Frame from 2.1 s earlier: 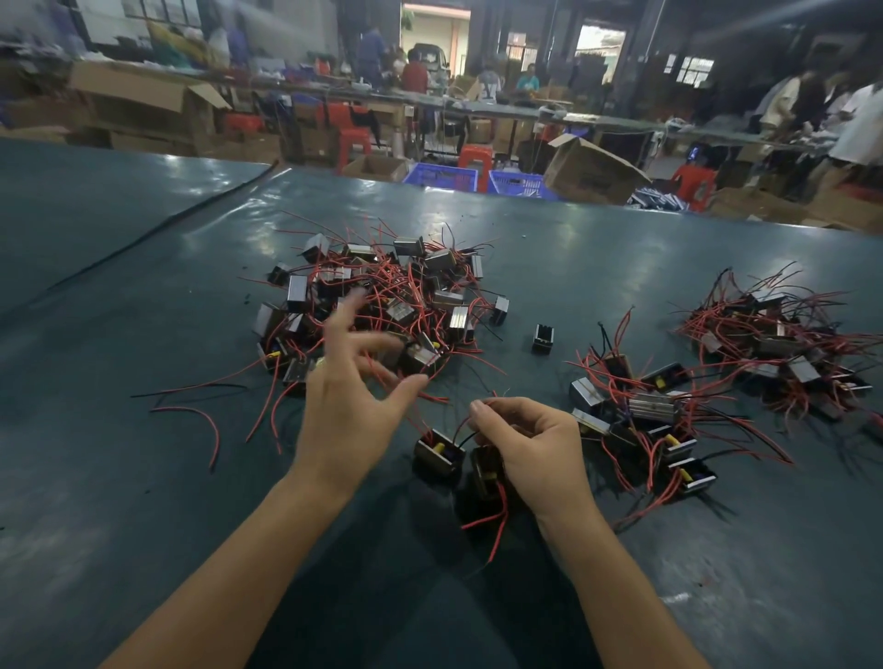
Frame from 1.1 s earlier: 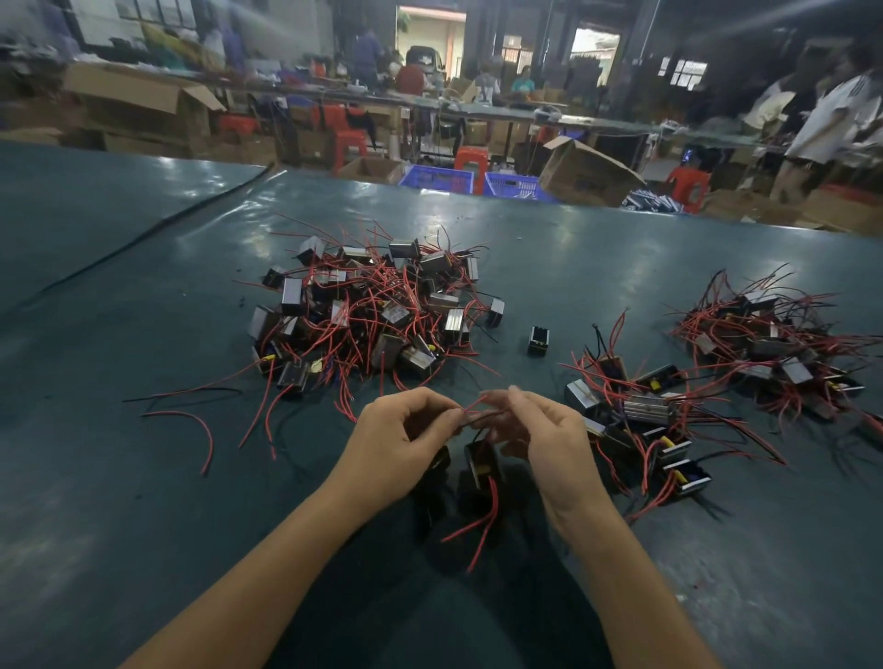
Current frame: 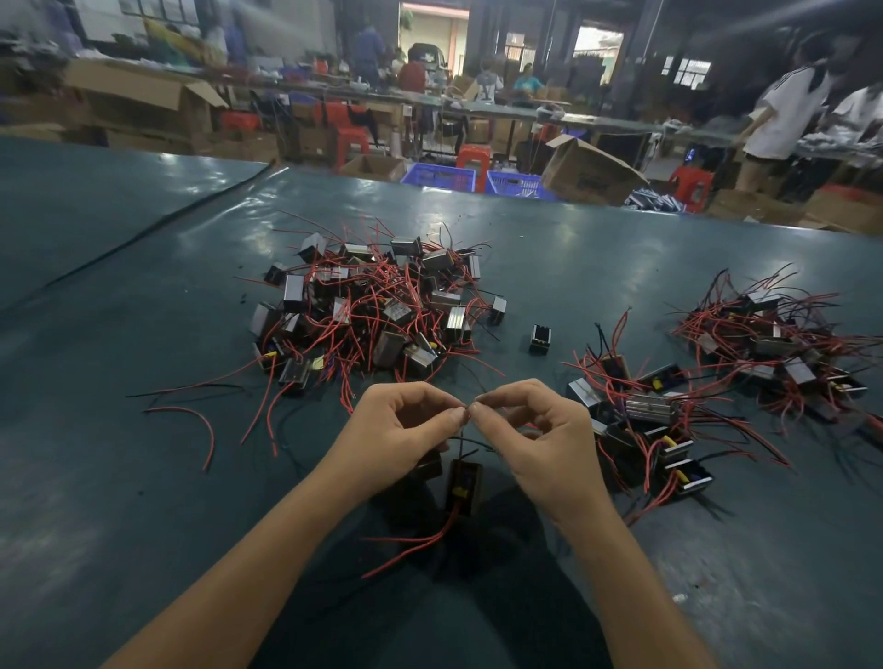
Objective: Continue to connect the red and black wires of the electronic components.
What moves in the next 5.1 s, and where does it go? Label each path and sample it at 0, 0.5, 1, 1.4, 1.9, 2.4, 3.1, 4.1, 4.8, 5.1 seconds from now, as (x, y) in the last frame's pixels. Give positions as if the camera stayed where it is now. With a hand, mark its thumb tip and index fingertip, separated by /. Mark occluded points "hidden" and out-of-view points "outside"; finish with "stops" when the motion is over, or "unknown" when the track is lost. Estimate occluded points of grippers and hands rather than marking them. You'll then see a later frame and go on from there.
black electronic module with red and black wires: (429, 466) (419, 478) (417, 477) (414, 475) (411, 473) (407, 471) (401, 464) hidden (392, 472) (403, 458)
black electronic module with red and black wires: (464, 487) (462, 482) (462, 484) (460, 464) (459, 466) (460, 471) (450, 463) (450, 456) (449, 469) (448, 476)
left hand: (465, 414)/(473, 419) (472, 427)/(477, 426) (471, 420)/(471, 429) (463, 419)/(462, 423) (458, 437)/(465, 441) (473, 420)/(470, 425) (458, 408)/(457, 419) (461, 421)/(458, 420) (456, 421)/(455, 425) (461, 432)/(460, 433)
right hand: (473, 409)/(475, 407) (476, 411)/(483, 399) (480, 399)/(476, 420) (471, 403)/(470, 441) (464, 411)/(482, 442) (477, 394)/(471, 421) (483, 416)/(468, 414) (466, 419)/(465, 433) (465, 422)/(454, 417) (461, 416)/(459, 430)

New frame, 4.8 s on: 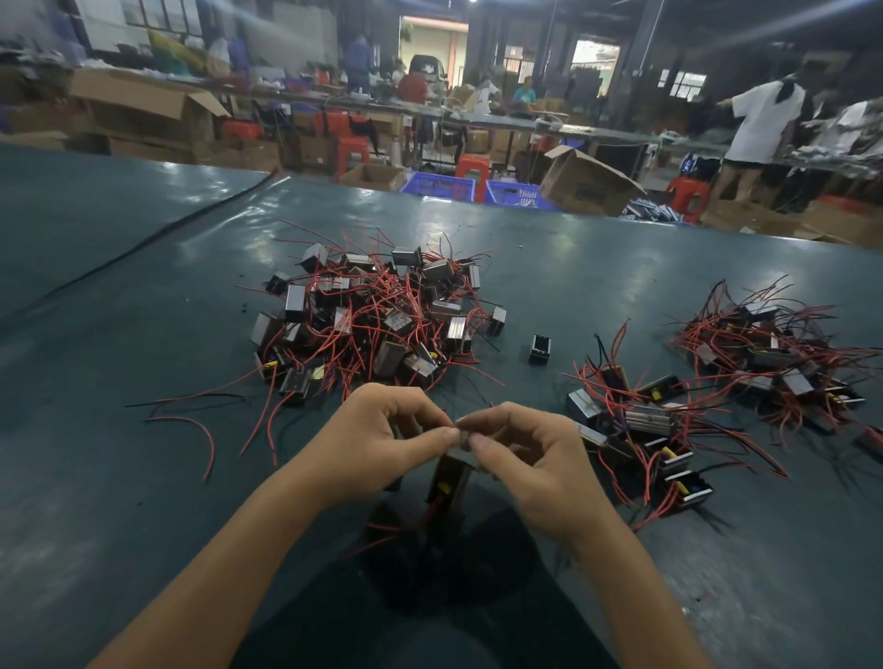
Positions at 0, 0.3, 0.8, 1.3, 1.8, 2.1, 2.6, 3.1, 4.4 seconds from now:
black electronic module with red and black wires: (393, 484) (404, 469) (420, 447) (401, 478) (399, 483) (417, 444) (389, 480) hidden (390, 480)
left hand: (458, 433)/(456, 437) (462, 443)/(462, 445) (472, 445)/(466, 448) (461, 426)/(461, 427) (460, 431)/(457, 435) (466, 445)/(461, 450) (456, 433)/(453, 436) (460, 449)/(465, 448) (455, 435)/(458, 434)
right hand: (466, 434)/(456, 429) (462, 428)/(460, 442) (466, 424)/(471, 439) (463, 421)/(460, 423) (463, 424)/(464, 436) (464, 424)/(478, 465) (464, 436)/(461, 426) (468, 437)/(478, 461) (458, 435)/(459, 432)

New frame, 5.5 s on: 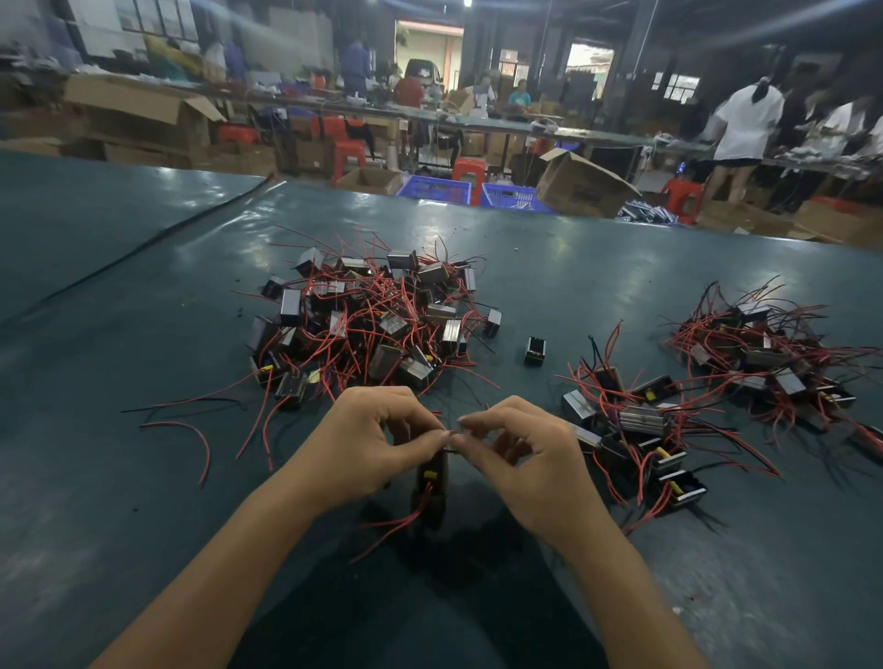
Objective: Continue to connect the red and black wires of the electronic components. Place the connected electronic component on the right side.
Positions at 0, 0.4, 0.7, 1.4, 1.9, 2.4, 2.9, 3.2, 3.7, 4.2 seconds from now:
black electronic module with red and black wires: hidden hidden (426, 466) (704, 505) stops
black electronic module with red and black wires: (432, 476) (438, 470) (459, 464) (700, 462) stops
black electronic module with red and black wires: (450, 335) (450, 335) (450, 335) (450, 335) (449, 332) (478, 335) (402, 387) (380, 380) (372, 396) (373, 403)
black electronic module with red and black wires: (415, 371) (415, 371) (415, 371) (415, 371) (415, 371) (415, 371) (415, 371) (415, 371) (411, 377) (447, 385)
left hand: (444, 435)/(445, 436) (456, 428)/(456, 428) (454, 411)/(455, 403) (398, 410)/(383, 362) (402, 412)/(398, 364) (408, 411)/(400, 362) (413, 375)/(413, 356) (366, 361)/(382, 350) (363, 360)/(387, 376) (365, 360)/(387, 382)
right hand: (451, 438)/(454, 426) (460, 414)/(462, 433) (486, 395)/(481, 411) (533, 386)/(569, 339) (431, 329)/(443, 320) (444, 363)/(456, 363) (398, 433)/(412, 422) (378, 439)/(390, 396) (412, 382)/(413, 353) (446, 389)/(453, 371)

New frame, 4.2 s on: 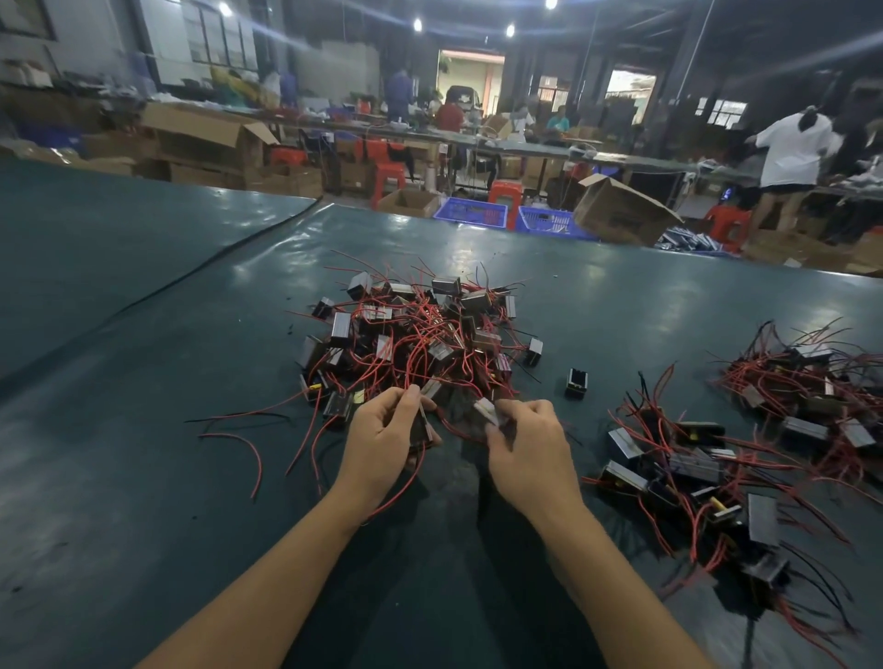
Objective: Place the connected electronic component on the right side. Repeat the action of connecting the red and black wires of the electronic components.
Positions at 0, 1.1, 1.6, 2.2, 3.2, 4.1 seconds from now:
black electronic module with red and black wires: (419, 430) (444, 484) (438, 509) (450, 521) stops
black electronic module with red and black wires: (490, 415) (529, 445) (550, 469) hidden (472, 463) (485, 479)
left hand: (412, 386)/(432, 409) (432, 411)/(430, 380) (448, 411)/(457, 410) (486, 433)/(489, 436) (474, 420)/(480, 424) (490, 436)/(495, 438)
right hand: (489, 419)/(495, 401) (512, 445)/(535, 422) (502, 444)/(508, 418) (481, 462)/(484, 454) (632, 420)/(518, 429) (510, 430)/(511, 432)

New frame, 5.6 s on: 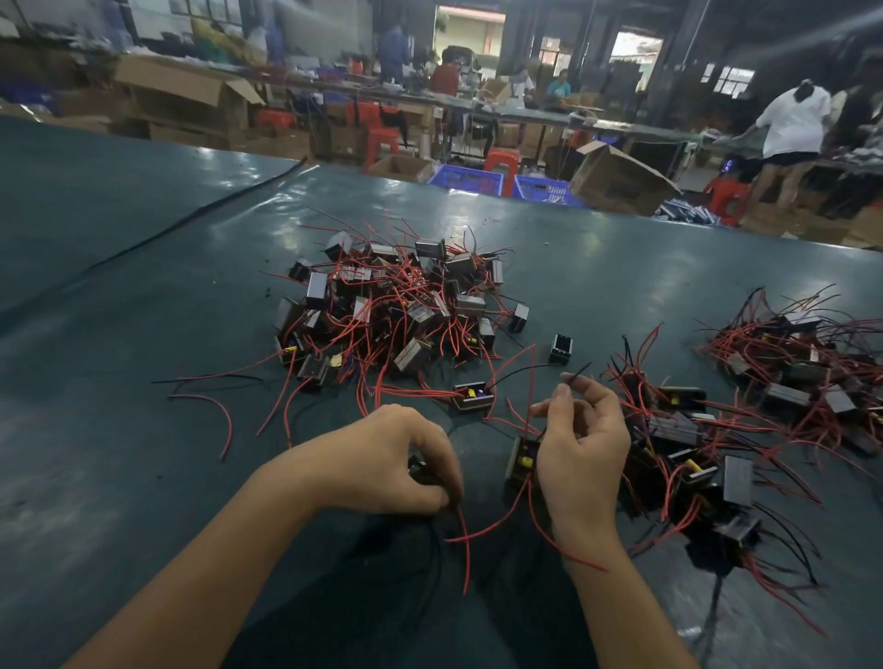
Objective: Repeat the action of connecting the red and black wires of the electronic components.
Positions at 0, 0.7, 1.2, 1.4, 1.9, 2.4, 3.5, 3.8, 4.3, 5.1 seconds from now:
black electronic module with red and black wires: (421, 468) (412, 483) (414, 490) (415, 488) (419, 483) (424, 491) (433, 513) (434, 513) (432, 507) (416, 492)
black electronic module with red and black wires: (524, 461) (548, 468) (520, 538) (516, 554) (526, 553) (492, 572) (487, 563) (486, 561) (480, 552) (458, 531)
left hand: (446, 495)/(467, 496) (426, 434)/(437, 415) (453, 436)/(441, 436) (448, 419)/(432, 421) (457, 407)/(460, 403) (453, 396)/(457, 395) (483, 424)/(481, 425) (488, 429)/(484, 424) (482, 422)/(481, 423) (465, 409)/(468, 408)
right hand: (563, 384)/(563, 377) (587, 381)/(598, 372) (495, 420)/(488, 408) (491, 412)/(486, 413) (489, 402)/(488, 409) (461, 415)/(452, 423) (488, 400)/(481, 407) (491, 403)/(490, 398) (489, 408)/(484, 410) (479, 414)/(474, 412)

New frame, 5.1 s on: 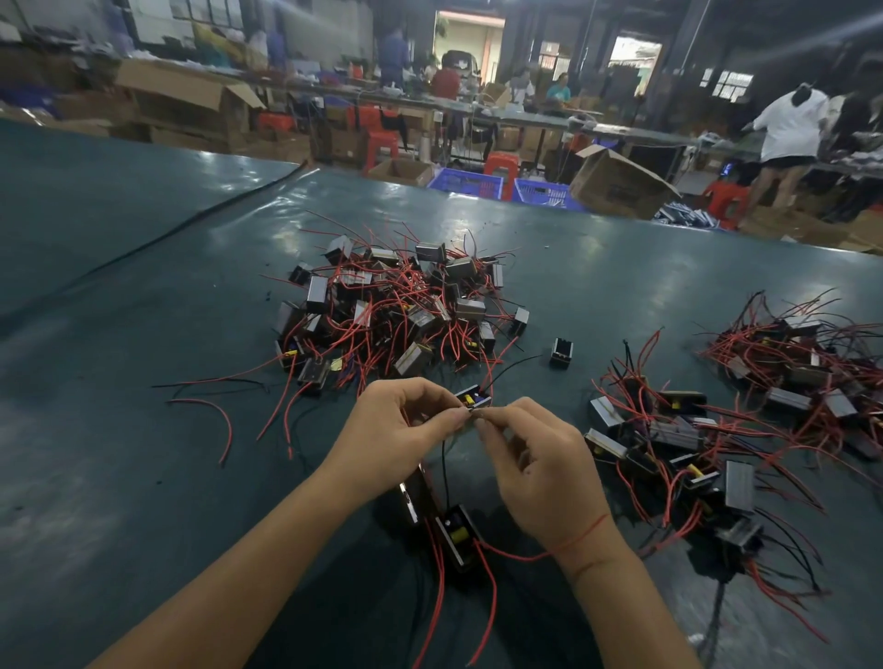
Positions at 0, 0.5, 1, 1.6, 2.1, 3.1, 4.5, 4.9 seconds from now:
black electronic module with red and black wires: (459, 537) (454, 562) (450, 541) (448, 545) (445, 539) (439, 543) (430, 552) (430, 549)
left hand: (466, 414)/(469, 413) (481, 440)/(481, 440) (473, 417)/(474, 414) (471, 426)/(474, 424) (464, 418)/(467, 417) (467, 424)/(468, 417) (472, 434)/(473, 428) (476, 431)/(477, 425)
right hand: (480, 419)/(475, 416) (484, 436)/(489, 452) (484, 413)/(482, 415) (481, 423)/(481, 446) (468, 432)/(467, 424) (477, 419)/(475, 428) (472, 423)/(478, 433) (486, 408)/(478, 442)

